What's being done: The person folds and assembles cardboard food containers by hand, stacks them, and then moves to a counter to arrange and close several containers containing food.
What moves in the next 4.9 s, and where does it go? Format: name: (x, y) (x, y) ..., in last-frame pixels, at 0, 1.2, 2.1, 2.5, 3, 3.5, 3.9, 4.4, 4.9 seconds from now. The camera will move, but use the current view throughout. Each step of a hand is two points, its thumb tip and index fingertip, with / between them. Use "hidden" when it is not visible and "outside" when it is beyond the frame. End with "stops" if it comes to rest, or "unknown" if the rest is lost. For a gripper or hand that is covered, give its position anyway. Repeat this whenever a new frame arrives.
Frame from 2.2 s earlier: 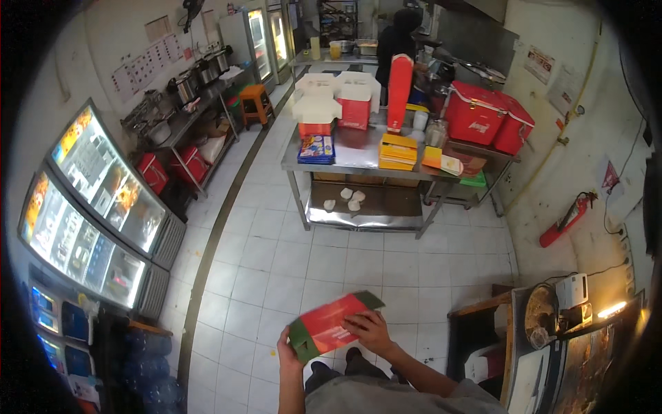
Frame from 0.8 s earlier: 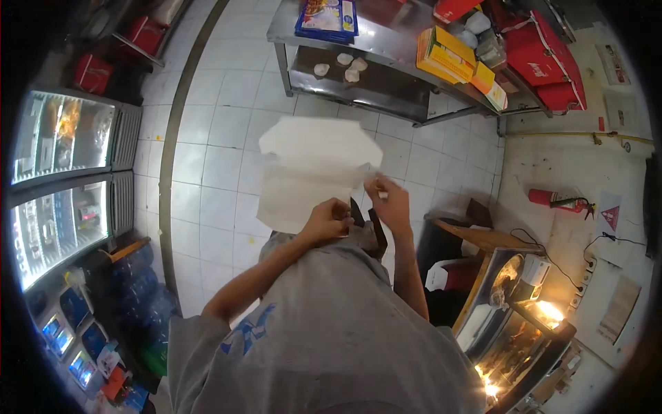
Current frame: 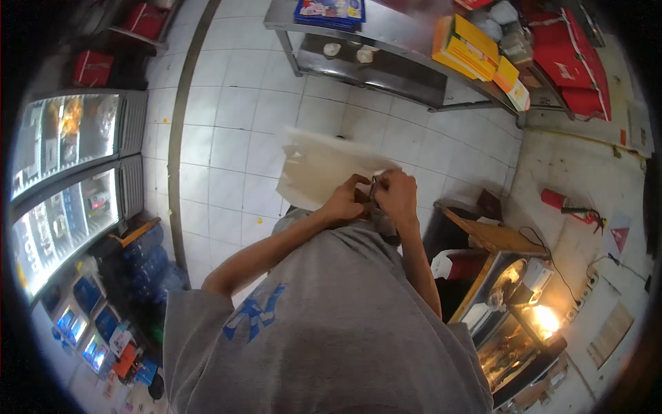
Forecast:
red and green cardboard food box: (333, 178) (327, 81) (255, 120) (258, 87) (262, 106) (272, 96) (287, 98) (292, 97) (307, 107)
left hand: (370, 209)/(368, 185) (233, 74)/(252, 69) (299, 120)/(292, 102) (303, 90)/(301, 88) (318, 114)/(318, 104) (341, 114)/(336, 102) (343, 120)/(337, 105) (334, 108)/(332, 94) (346, 128)/(349, 120)
right hand: (379, 186)/(378, 179) (397, 46)/(393, 36) (312, 102)/(318, 90) (322, 111)/(321, 98) (336, 119)/(330, 111) (321, 89)/(322, 72) (343, 74)/(330, 59) (330, 83)/(327, 75) (359, 99)/(362, 90)

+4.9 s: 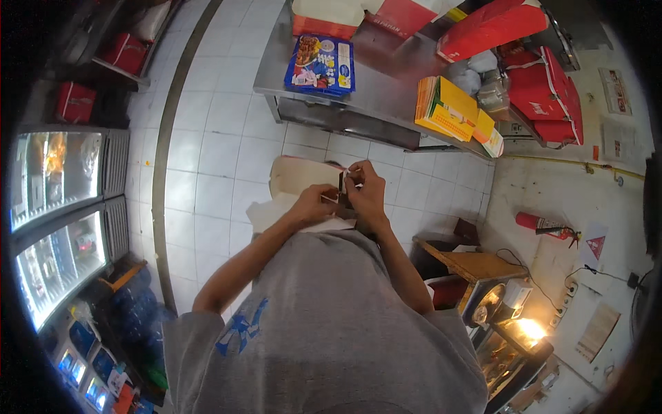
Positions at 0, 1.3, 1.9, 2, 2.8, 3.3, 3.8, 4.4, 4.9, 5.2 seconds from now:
red and green cardboard food box: (305, 191) (371, 126) (357, 151) (358, 146) (287, 5) outside outside stops
left hand: (339, 205)/(340, 194) (361, 121)/(360, 115) (329, 156)/(323, 138) (334, 159)/(326, 135) (353, 28)/(351, 0) (369, 29)/(384, 19) (350, 91)/(357, 82) (358, 169)/(356, 160) (346, 185)/(344, 177) (430, 174)/(436, 169)
right hand: (350, 178)/(354, 170) (382, 132)/(379, 122) (388, 145)/(377, 130) (388, 147)/(377, 132) (340, 29)/(351, 8) (335, 34)/(330, 30) (336, 165)/(340, 168) (319, 188)/(318, 190) (316, 196)/(314, 198) (317, 198)/(315, 200)

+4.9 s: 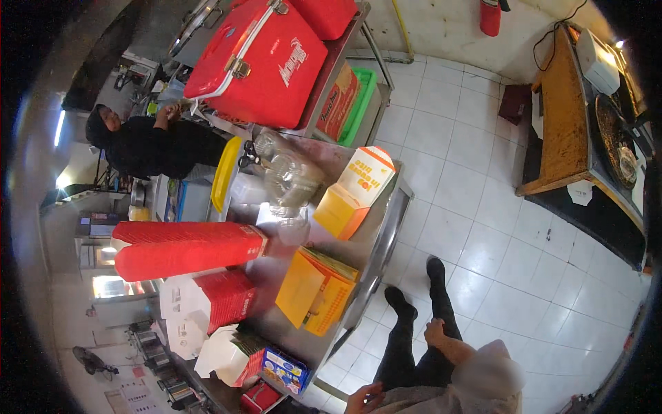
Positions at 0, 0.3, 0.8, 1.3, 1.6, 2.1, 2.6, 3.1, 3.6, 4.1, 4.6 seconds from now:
yellow and white food box: (355, 191) (355, 191) (355, 191) (364, 182) (369, 194) (366, 188) (359, 181) (345, 189) (346, 192) (336, 189) (333, 200)
left hand: (379, 395)/(376, 387) (378, 362)/(375, 348) (375, 206)/(349, 161) (370, 204)/(350, 163) (375, 211)/(351, 169) (374, 207)/(362, 171) (359, 204)/(342, 167) (360, 212)/(333, 174) (360, 213)/(336, 175) (343, 200)/(335, 187) (313, 206)/(308, 201)
right hand: (423, 339)/(426, 337) (426, 338)/(429, 336) (426, 342)/(431, 340) (431, 336)/(432, 333) (433, 338)/(435, 334) (427, 339)/(430, 335) (372, 211)/(369, 202) (374, 202)/(375, 189) (389, 194)/(389, 189) (360, 197)/(361, 183) (353, 201)/(364, 186)

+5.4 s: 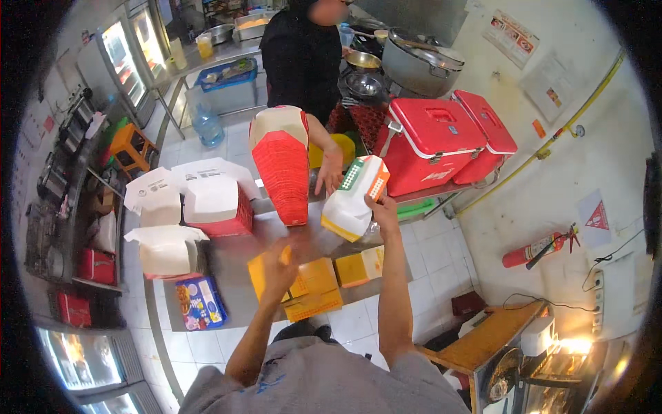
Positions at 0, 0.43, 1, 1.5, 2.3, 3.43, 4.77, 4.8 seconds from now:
yellow and white food box: (354, 199) (351, 183) hidden hidden hidden hidden (379, 127) (382, 129)
flat yellow paper sleeve: (271, 273) (273, 269) (264, 267) (310, 290) (291, 284) (236, 263) stops
stack of flat yellow paper sleeves: (312, 290) (312, 290) (312, 290) (312, 290) (291, 280) (239, 264) stops
left hand: (298, 248)/(295, 238) (267, 292)/(247, 273) (255, 284)/(245, 274) (294, 320)/(276, 315) (278, 291)/(273, 286) (154, 296)/(115, 259) (107, 369)/(78, 314) (107, 360)/(83, 305)
right hand: (366, 196)/(365, 195) (361, 179)/(360, 175) (361, 275)/(358, 270) (322, 284)/(319, 271) (305, 293)/(312, 286) (351, 285)/(350, 281) (402, 142)/(386, 140) (407, 147)/(392, 143)

